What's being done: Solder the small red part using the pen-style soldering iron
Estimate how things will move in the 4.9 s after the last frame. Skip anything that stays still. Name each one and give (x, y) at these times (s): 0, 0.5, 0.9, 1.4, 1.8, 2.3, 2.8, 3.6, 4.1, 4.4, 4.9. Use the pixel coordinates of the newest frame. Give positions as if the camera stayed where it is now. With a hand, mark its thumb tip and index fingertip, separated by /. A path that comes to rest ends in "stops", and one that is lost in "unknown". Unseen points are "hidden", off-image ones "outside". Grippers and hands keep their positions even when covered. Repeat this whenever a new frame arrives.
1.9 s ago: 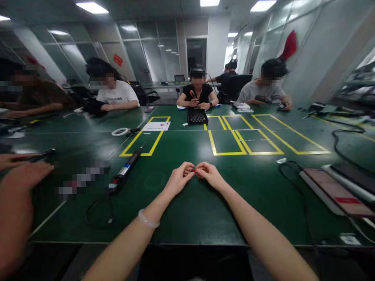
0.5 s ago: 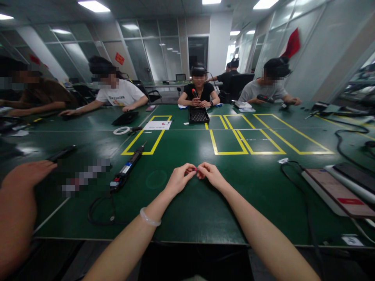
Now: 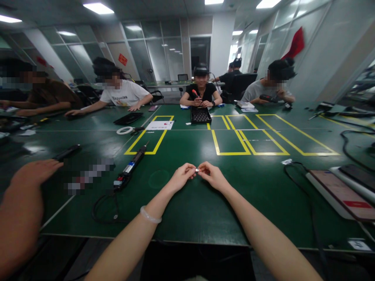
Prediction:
black pen-style soldering iron: (129, 167) (129, 167) (130, 168) (140, 166) (167, 163) (190, 162) (196, 163) (196, 163) (187, 162) (166, 163) (135, 164)
left hand: (195, 169)/(196, 169) (138, 177)/(130, 167) (127, 183)/(119, 177) (143, 182)/(136, 179) (168, 179)/(160, 175) (191, 180)/(183, 174) (195, 181)/(188, 174) (199, 178)/(190, 161) (187, 177)/(180, 169) (165, 177)/(158, 169) (136, 176)/(128, 171)

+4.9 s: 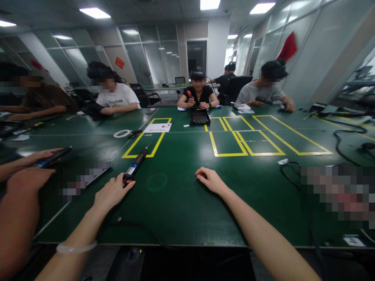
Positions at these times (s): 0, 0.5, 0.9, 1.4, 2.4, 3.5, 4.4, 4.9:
black pen-style soldering iron: (133, 168) (133, 168) (132, 169) (132, 169) (132, 169) hidden (164, 164) (190, 161)
left hand: (134, 180)/(126, 175) (131, 180)/(126, 180) (178, 164)/(180, 162) (199, 172)/(199, 168) (195, 172)/(196, 169) unknown
right hand: (198, 176)/(196, 176) (198, 177)/(196, 176) (198, 174)/(196, 173) (199, 170)/(199, 170) (198, 173)/(198, 168) (198, 175)/(198, 172) stops

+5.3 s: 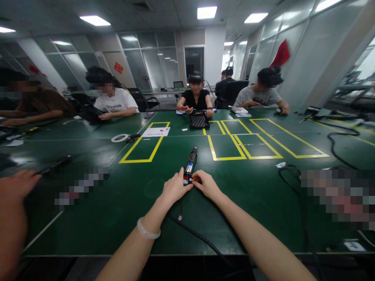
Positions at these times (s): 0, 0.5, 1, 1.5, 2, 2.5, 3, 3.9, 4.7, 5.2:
black pen-style soldering iron: (190, 167) (188, 167) (173, 169) (134, 171) (129, 171) stops
left hand: (192, 184)/(183, 168) (191, 180)/(182, 170) (173, 183)/(167, 177) (137, 182)/(128, 178) (131, 180)/(126, 181) (190, 171)/(191, 162) (193, 180)/(195, 170) (194, 180)/(193, 177) (194, 180)/(195, 178) (177, 179)/(178, 173)
right hand: (194, 183)/(193, 180) (194, 181)/(191, 176) (198, 178)/(195, 178) (198, 179)/(195, 179) (196, 179)/(194, 180) (198, 176)/(196, 173) (193, 185)/(191, 182) (195, 180)/(195, 177) stops

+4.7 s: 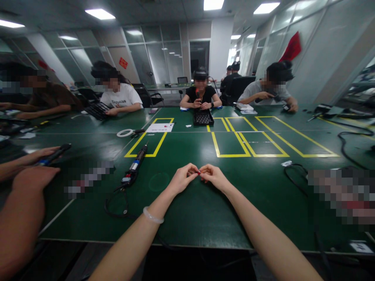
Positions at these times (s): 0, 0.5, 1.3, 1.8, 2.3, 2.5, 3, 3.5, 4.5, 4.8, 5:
black pen-style soldering iron: (135, 165) (135, 165) (141, 165) (175, 166) (192, 166) (192, 166) (194, 165) (198, 162) (177, 161) (153, 164) (147, 164)
small red part: (199, 172) (199, 173) (197, 176) (192, 180) (193, 180) (193, 180) (193, 179) (199, 173) hidden hidden hidden
left hand: (198, 175)/(199, 173) (182, 174)/(183, 167) (143, 181)/(135, 179) (175, 185)/(169, 180) (191, 186)/(185, 180) (191, 186)/(185, 178) (195, 184)/(185, 170) (201, 174)/(192, 170) (177, 174)/(169, 168) (153, 177)/(144, 172) (145, 179)/(140, 172)
right hand: (200, 175)/(200, 172) (201, 175)/(201, 172) (198, 179)/(199, 175) (194, 182)/(195, 179) (195, 182)/(195, 181) (195, 182)/(194, 181) (196, 180)/(193, 182) (203, 173)/(200, 174) (209, 170)/(206, 170) stops

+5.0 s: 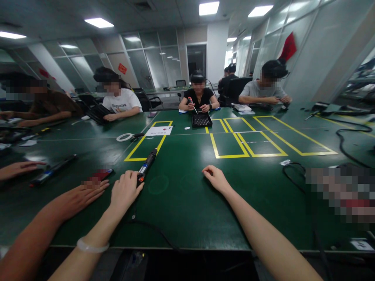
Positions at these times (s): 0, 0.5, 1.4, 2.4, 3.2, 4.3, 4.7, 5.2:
left hand: (143, 182)/(138, 175) (152, 174)/(151, 174) (195, 171)/(198, 167) (197, 176)/(198, 173) (196, 176)/(198, 170) (196, 176)/(198, 172) (156, 176)/(150, 165) (152, 183)/(143, 176)
right hand: (206, 172)/(203, 173) (205, 173)/(202, 173) (198, 177)/(196, 173) (198, 173)/(198, 172) (198, 176)/(198, 172) (199, 176)/(199, 174) (198, 177)/(198, 175) (196, 179)/(196, 176)

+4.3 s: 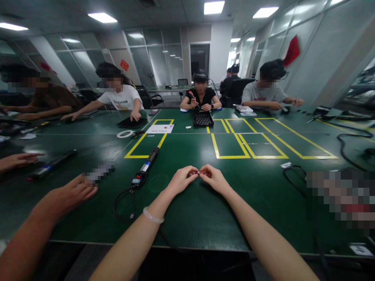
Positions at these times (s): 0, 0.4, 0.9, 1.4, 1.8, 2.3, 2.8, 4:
black pen-style soldering iron: (145, 166) (147, 164) (149, 167) (152, 166) (160, 167) (176, 169) (187, 171) (196, 164)
small red part: (199, 173) (198, 174) (196, 177) (197, 172) (193, 179) (189, 182) (190, 184) (200, 175)
left hand: (197, 175)/(199, 172) (157, 174)/(151, 163) (152, 181)/(144, 174) (156, 182)/(148, 176) (164, 184)/(155, 178) (179, 188)/(171, 180) (188, 189)/(182, 182) (201, 177)/(192, 171)
right hand: (200, 175)/(200, 173) (200, 177)/(199, 175) (198, 179)/(197, 176) (198, 175)/(199, 174) (195, 180)/(195, 178) (192, 185)/(191, 183) (190, 187)/(191, 185) (202, 173)/(202, 177)

